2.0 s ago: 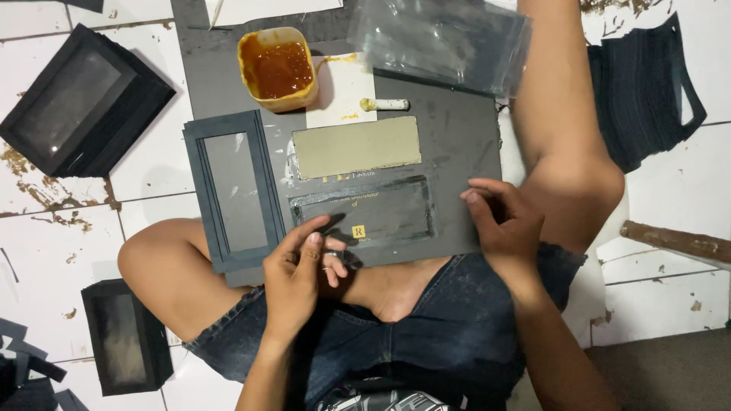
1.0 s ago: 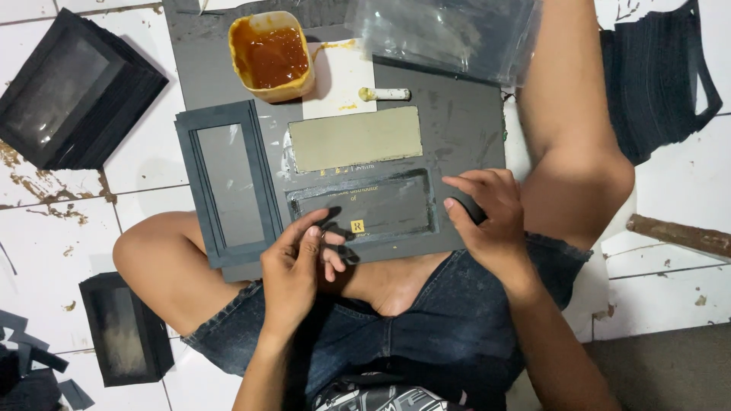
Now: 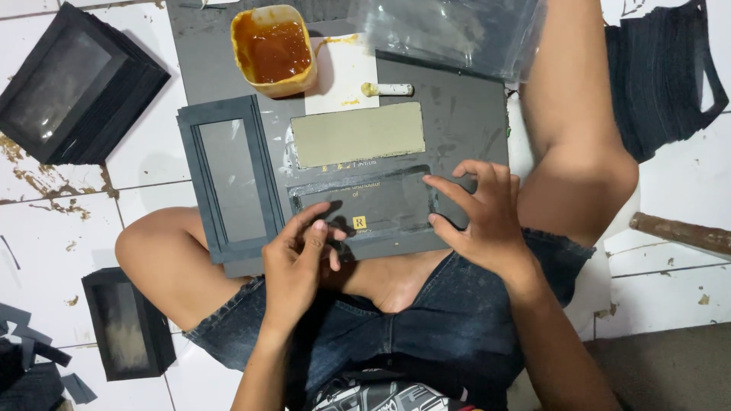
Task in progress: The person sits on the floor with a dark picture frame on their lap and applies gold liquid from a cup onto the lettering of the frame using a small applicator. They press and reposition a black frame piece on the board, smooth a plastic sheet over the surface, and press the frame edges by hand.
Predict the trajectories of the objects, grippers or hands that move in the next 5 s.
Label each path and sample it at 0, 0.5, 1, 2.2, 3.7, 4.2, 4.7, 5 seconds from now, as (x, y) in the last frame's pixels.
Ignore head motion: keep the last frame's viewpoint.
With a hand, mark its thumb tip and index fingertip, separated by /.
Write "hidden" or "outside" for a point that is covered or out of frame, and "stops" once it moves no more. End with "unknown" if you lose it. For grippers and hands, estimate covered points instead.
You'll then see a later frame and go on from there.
left hand: (321, 224)/(329, 205) (308, 224)/(309, 204) (301, 226)/(291, 203) (300, 227)/(295, 207) (281, 179)/(275, 170) (287, 180)/(280, 166) (286, 178)/(273, 169) (289, 213)/(286, 209)
right hand: (433, 212)/(424, 180) (435, 213)/(428, 180) (434, 214)/(427, 181) (431, 213)/(428, 179) (303, 215)/(285, 195) (308, 230)/(287, 211) (315, 269)/(295, 247) (318, 272)/(310, 243)

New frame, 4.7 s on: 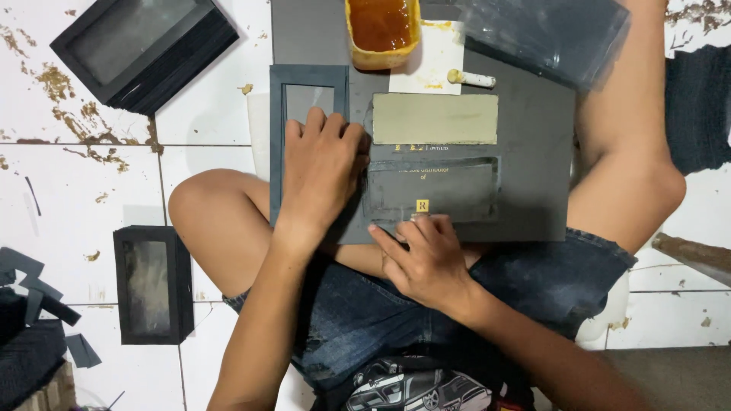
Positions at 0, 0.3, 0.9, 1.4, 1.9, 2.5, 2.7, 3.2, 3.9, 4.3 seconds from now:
left hand: (360, 156)/(354, 144) (373, 190)/(372, 185) (379, 221)/(366, 215) (379, 220)/(371, 196) (362, 196)/(370, 182) (365, 190)/(376, 169) (364, 191)/(374, 167) (334, 180)/(361, 173) (312, 211)/(329, 226) (310, 204)/(310, 220)
right hand: (384, 250)/(366, 225) (388, 253)/(382, 223) (443, 250)/(436, 216) (501, 240)/(497, 210) (510, 223)/(509, 199) (412, 194)/(408, 165) (470, 185)/(470, 153) (541, 193)/(560, 161) (560, 171)/(549, 189) (524, 168)/(524, 164)

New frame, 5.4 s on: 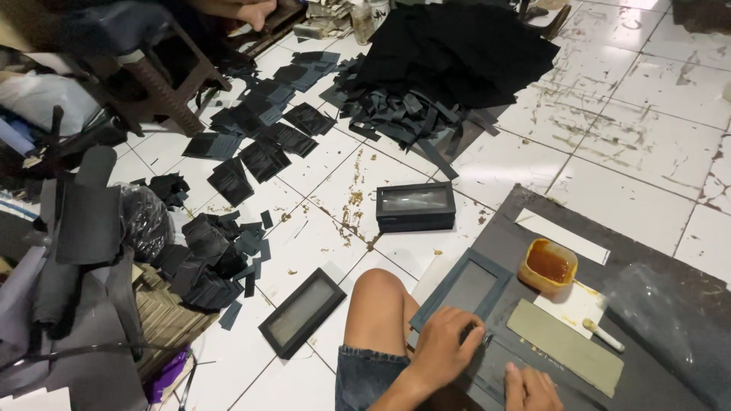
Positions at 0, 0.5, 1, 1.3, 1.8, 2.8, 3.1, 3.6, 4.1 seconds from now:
left hand: (479, 331)/(478, 332) (484, 331)/(482, 328) (490, 335)/(484, 326) (481, 327)/(480, 326) (493, 333)/(497, 325) (500, 352)/(513, 352) (507, 381)/(513, 347) (504, 394)/(515, 350) (498, 398)/(513, 352)
right hand: (513, 371)/(515, 394) (509, 378)/(513, 392) (515, 390)/(513, 396) (523, 395)/outside outside outside outside outside outside

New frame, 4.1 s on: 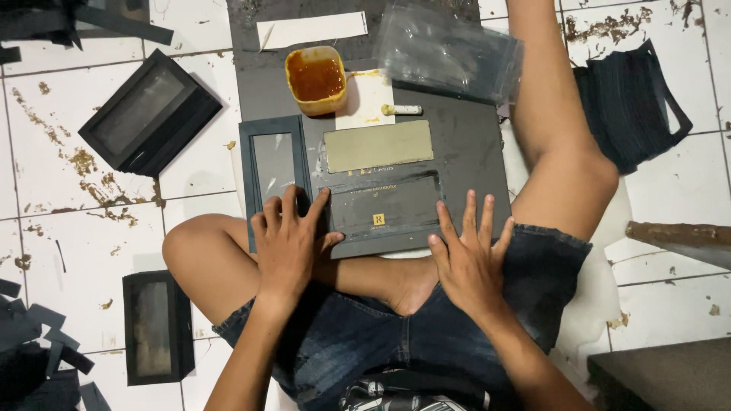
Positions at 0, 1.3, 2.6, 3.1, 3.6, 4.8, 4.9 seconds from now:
black frame with clear plastic window: (385, 207) (395, 194) (393, 207) stops
left hand: (343, 238)/(327, 193) (347, 205)/(348, 201) (430, 188)/(439, 177) (426, 189)/(436, 174) (340, 236)/(331, 223) (339, 212)/(347, 195) (341, 215)/(347, 193)
right hand: (431, 239)/(440, 205) (454, 184)/(448, 174) (463, 198)/(446, 178) (461, 242)/(447, 218) (401, 276)/(389, 233) (371, 223)/(359, 190) (368, 217)/(358, 187)

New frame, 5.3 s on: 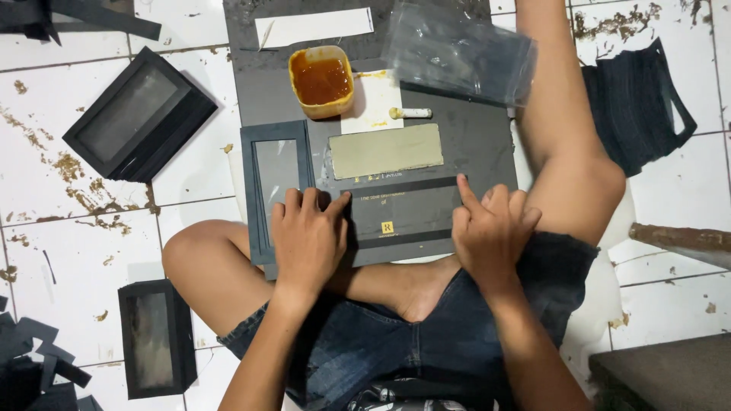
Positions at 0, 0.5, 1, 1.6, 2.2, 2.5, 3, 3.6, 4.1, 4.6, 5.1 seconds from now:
black frame with clear plastic window: (403, 212) (403, 212) (403, 212) (403, 212) (396, 203) (394, 199) (395, 180) (386, 162) (379, 173) (331, 190) (115, 339)
left hand: (340, 214)/(349, 198) (329, 175)/(324, 167) (326, 170)/(321, 160) (295, 237)/(300, 258) (352, 215)/(328, 200) (344, 197)/(321, 186) (332, 193)/(311, 175) (328, 195)/(315, 174) (304, 186)/(300, 159) (232, 221)/(256, 210) (67, 398)/(91, 362)
right hand: (472, 210)/(457, 181) (351, 209)/(337, 186) (347, 251)/(337, 226) (467, 227)/(462, 208) (447, 207)/(460, 180) (451, 186)/(456, 173) (464, 141)/(455, 143) (444, 129)/(442, 140) (417, 157)/(420, 149) (386, 145)/(385, 139) (175, 164)/(190, 199)

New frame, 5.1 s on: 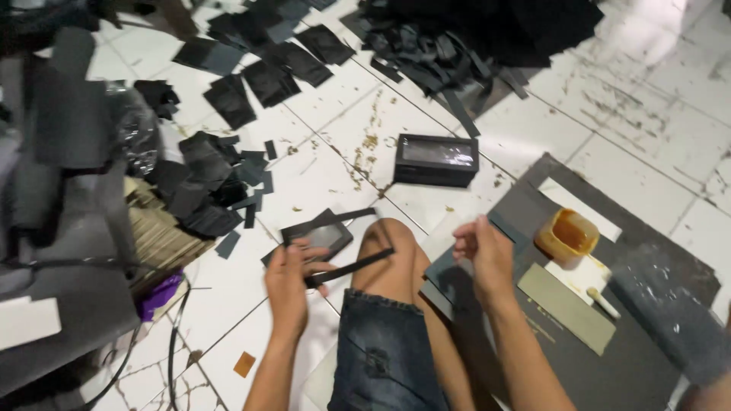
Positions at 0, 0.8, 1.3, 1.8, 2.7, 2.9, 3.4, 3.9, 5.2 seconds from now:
black frame with clear plastic window: (337, 247) (290, 244) (290, 249) (281, 247) (272, 244) (264, 254) (276, 265) (290, 267) (306, 250)
left hand: (288, 244)/(305, 241) (244, 253)/(259, 247) (248, 256)/(265, 250) (231, 257)/(245, 251) (208, 275)/(228, 268) (213, 286)/(229, 276) (243, 299)/(241, 295) (267, 306)/(252, 299) (316, 258)/(322, 261)
right hand: (484, 215)/(456, 233) (446, 184)/(436, 228) (438, 188)/(433, 235) (426, 192)/(436, 231) (339, 202)/(318, 215) (309, 223)/(306, 224) (312, 239)/(309, 231) (327, 242)/(326, 229) (465, 332)/(452, 341)

